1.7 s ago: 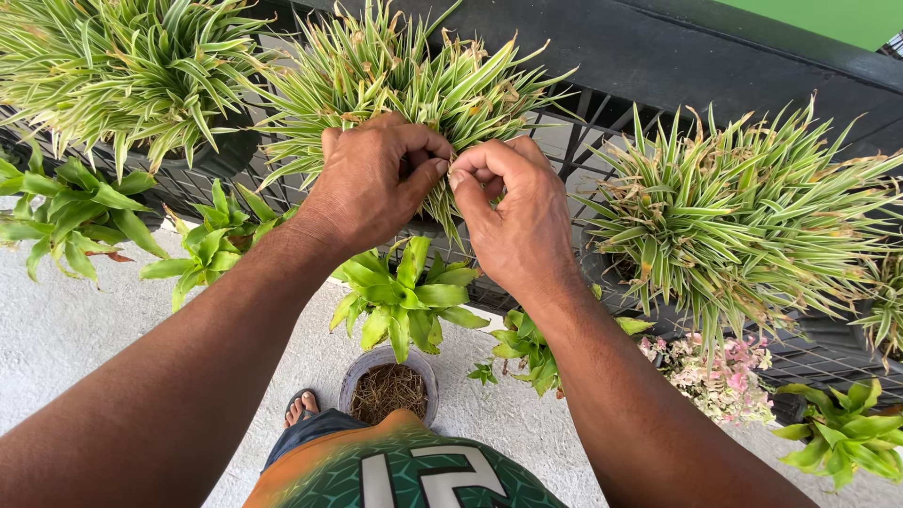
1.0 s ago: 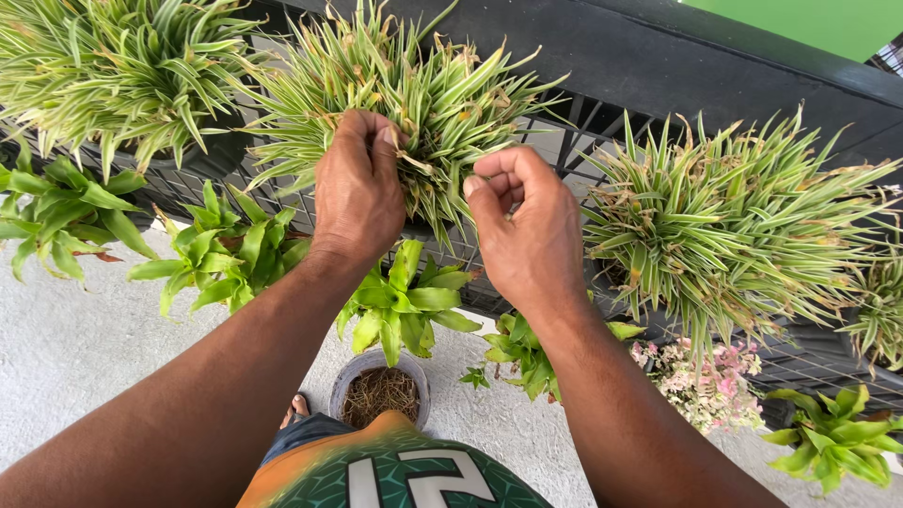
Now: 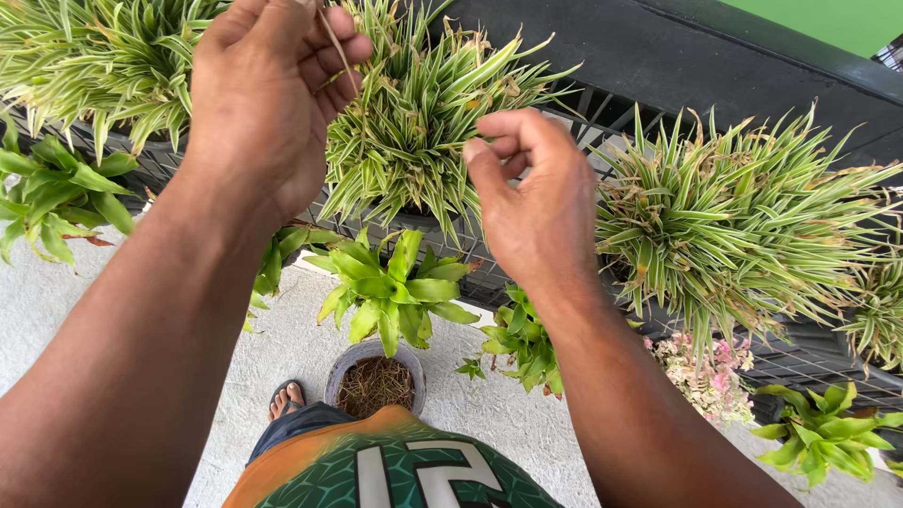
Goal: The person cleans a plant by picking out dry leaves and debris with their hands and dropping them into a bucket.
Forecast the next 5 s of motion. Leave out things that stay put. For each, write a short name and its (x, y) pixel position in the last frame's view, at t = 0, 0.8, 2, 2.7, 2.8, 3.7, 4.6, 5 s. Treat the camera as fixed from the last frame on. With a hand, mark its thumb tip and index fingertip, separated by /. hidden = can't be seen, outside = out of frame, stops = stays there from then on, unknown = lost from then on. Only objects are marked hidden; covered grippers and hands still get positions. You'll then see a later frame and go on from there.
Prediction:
left hand: outside/(314, 18) outside/(380, 49) (424, 181)/(423, 142) (429, 167)/(418, 121) (425, 176)/(414, 116) (400, 198)/(392, 126) (397, 203)/(393, 127) (390, 202)/(389, 130)
right hand: (470, 153)/(476, 136) (506, 150)/(509, 142) (483, 192)/(485, 184) (469, 197)/(467, 189) (478, 148)/(487, 132) (429, 155)/(447, 145) (482, 112)/(490, 113) (440, 135)/(428, 132)

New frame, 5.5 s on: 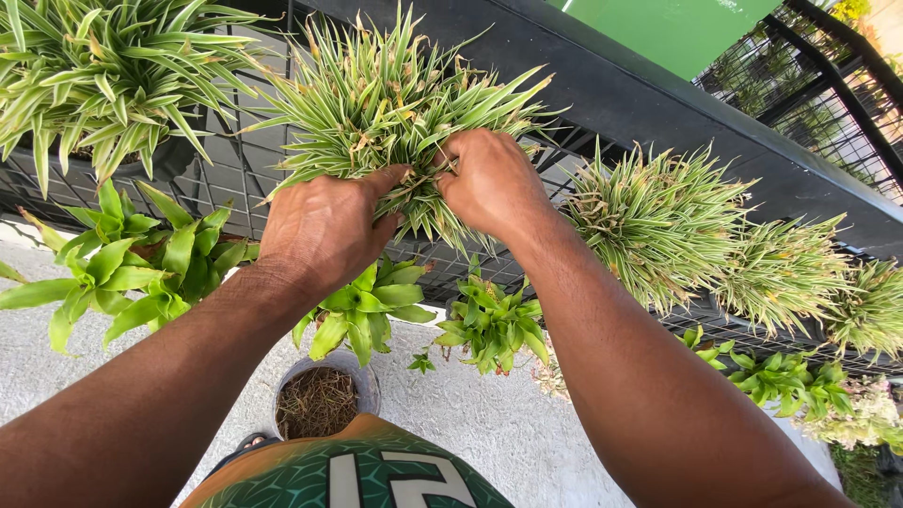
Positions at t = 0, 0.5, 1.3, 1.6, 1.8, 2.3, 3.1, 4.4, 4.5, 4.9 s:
long tan dry leaf: hidden hidden hidden (583, 101) (572, 108) (483, 167) (345, 260) hidden hidden hidden
left hand: (398, 223)/(400, 172) (394, 228)/(404, 177) (392, 234)/(399, 179) (402, 235)/(394, 161) (439, 197)/(420, 194) (413, 223)/(437, 241) (355, 153)/(377, 168) (407, 227)/(416, 217) (414, 222)/(423, 216) (412, 215)/(428, 250)
right hand: (441, 182)/(439, 168) (441, 179)/(445, 172) (454, 172)/(456, 175) (508, 149)/(509, 157) (459, 196)/(452, 200) (416, 273)/(419, 262) (486, 206)/(480, 163) (442, 175)/(450, 177) (448, 180)/(451, 185) (476, 212)/(476, 223)

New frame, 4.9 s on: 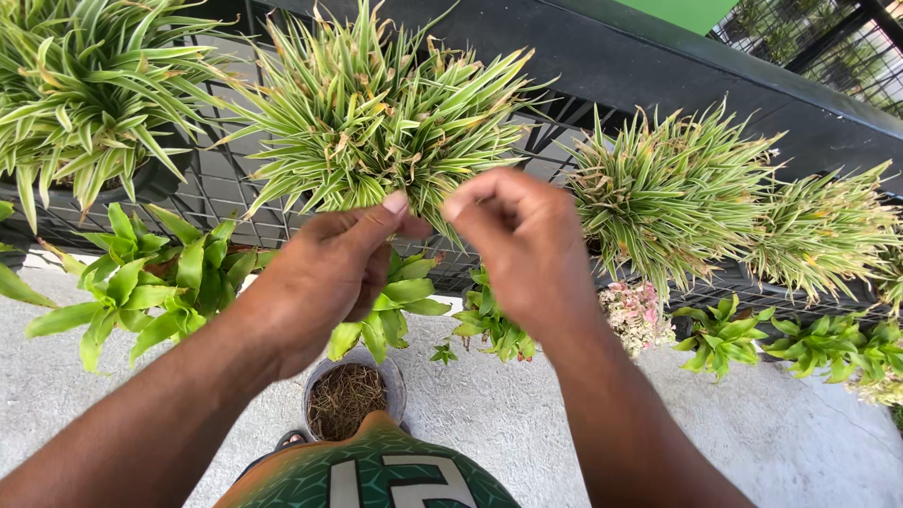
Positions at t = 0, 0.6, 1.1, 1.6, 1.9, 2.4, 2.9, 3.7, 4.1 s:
long tan dry leaf: hidden (322, 289) (298, 274) (309, 271) hidden hidden hidden (359, 205) (267, 260)
left hand: (397, 211)/(420, 245) (328, 212)/(362, 236) (328, 228)/(374, 232) (339, 227)/(379, 234) (361, 206)/(398, 213) (412, 178)/(403, 208) (405, 179)/(404, 214) (362, 162)/(367, 192) (284, 202)/(293, 211)
right hand: (463, 202)/(464, 213) (454, 202)/(454, 213) (405, 203)/(414, 206) (414, 168)/(415, 194) (434, 212)/(434, 224) (421, 214)/(415, 223) (402, 222)/(401, 226) (395, 234)/(395, 245) (411, 201)/(415, 209)

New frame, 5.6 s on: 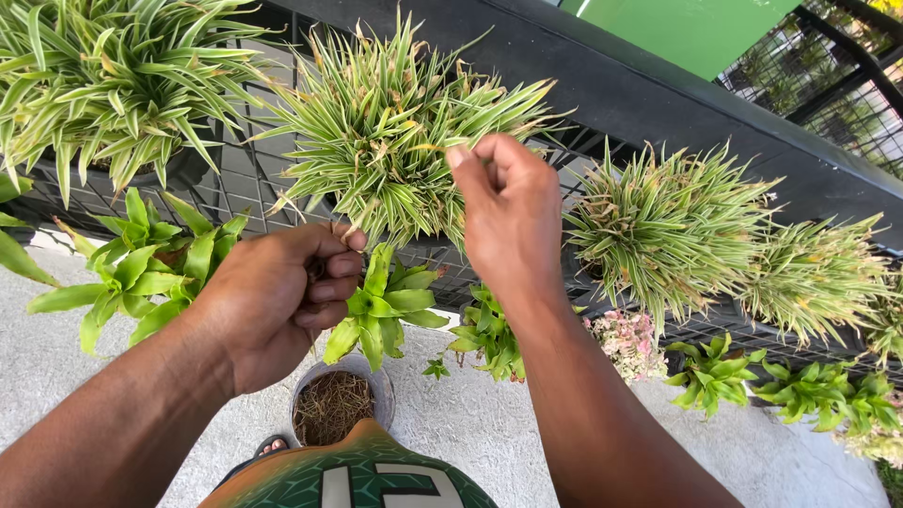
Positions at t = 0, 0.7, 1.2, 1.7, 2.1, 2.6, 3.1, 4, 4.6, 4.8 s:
long tan dry leaf: (310, 275) (325, 311) (315, 463) hidden hidden hidden hidden hidden hidden hidden
small dry leaf strand: hidden hidden hidden hidden hidden hidden hidden hidden (372, 170) (321, 227)
left hand: (338, 241)/(349, 248) (332, 287)/(338, 315) (331, 419)/(334, 432) (322, 366)/(332, 370) (379, 234)/(371, 229) (414, 204)/(390, 189) (383, 168)/(370, 180) (387, 174)/(380, 175) (365, 145)/(362, 175) (310, 217)/(317, 250)
right hand: (447, 145)/(453, 174) (332, 401)/(334, 323) (472, 431)/(468, 404) (490, 392)/(485, 374) (477, 259)/(475, 262) (451, 207)/(452, 209) (460, 233)/(458, 237) (464, 253)/(461, 250) (467, 258)/(464, 257) (467, 266)/(464, 263)

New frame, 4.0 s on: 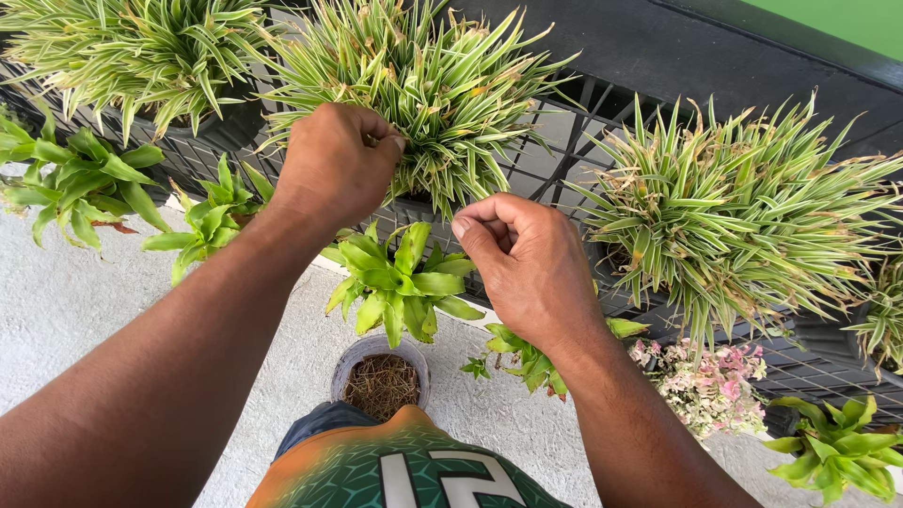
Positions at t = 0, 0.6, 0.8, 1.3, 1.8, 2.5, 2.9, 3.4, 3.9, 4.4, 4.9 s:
small dry leaf strand: hidden (364, 131) (303, 185) (370, 370) (388, 367) hidden hidden hidden hidden hidden hidden
left hand: (396, 141)/(394, 145) (353, 104)/(353, 137) (289, 173)/(299, 208) (354, 360)/(360, 369) (371, 372)/(377, 372) (316, 256)/(323, 272) (285, 130)/(290, 140) (351, 120)/(356, 104) (392, 115)/(375, 105) (359, 63)/(351, 87) (306, 63)/(304, 86)
right hand: (458, 229)/(461, 228) (462, 236)/(465, 236) (461, 245)/(464, 243) (463, 303)/(464, 309) (508, 335)/(510, 342) (472, 247)/(480, 258) (438, 185)/(441, 201) (401, 123)/(405, 120) (406, 146)/(415, 150) (414, 150)/(421, 154) (412, 141)/(424, 129)

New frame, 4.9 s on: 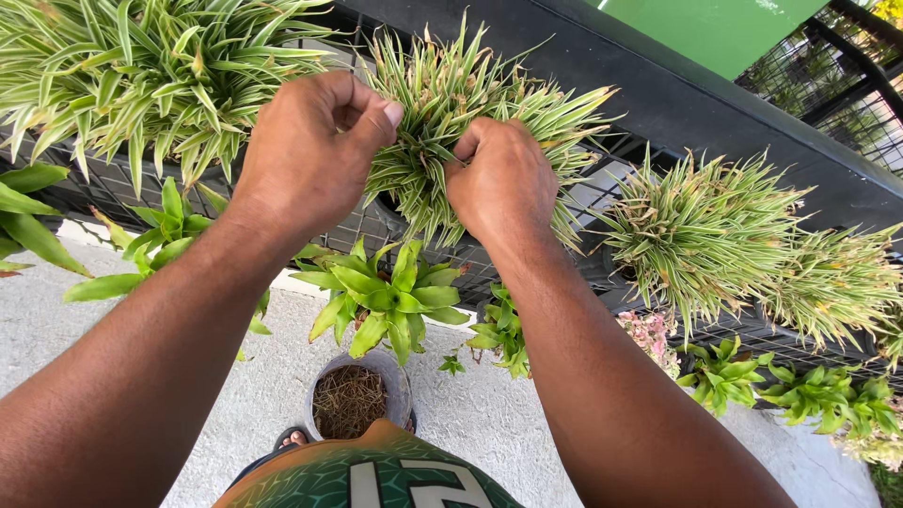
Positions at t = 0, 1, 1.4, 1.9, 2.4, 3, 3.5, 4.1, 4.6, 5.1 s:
thin pale dry leaf: hidden hidden (514, 171) (425, 249) (407, 210) (389, 238) (393, 243) (391, 224) (375, 232) (383, 236)
left hand: (393, 111)/(376, 128) (395, 132)/(380, 155) (395, 167)/(396, 191) (436, 222)/(460, 238) (394, 203)/(377, 220) (370, 223)/(358, 245) (380, 226)/(376, 250) (378, 215)/(375, 229) (356, 227)/(346, 245) (364, 226)/(350, 251)
right hand: (453, 173)/(465, 163) (477, 147)/(477, 153) (514, 177)/(508, 185) (467, 238)/(460, 241) (481, 187)/(483, 181) (483, 183)/(480, 185) (474, 210)/(473, 212) (414, 169)/(431, 156) (433, 149)/(438, 146) (439, 155)/(446, 152)

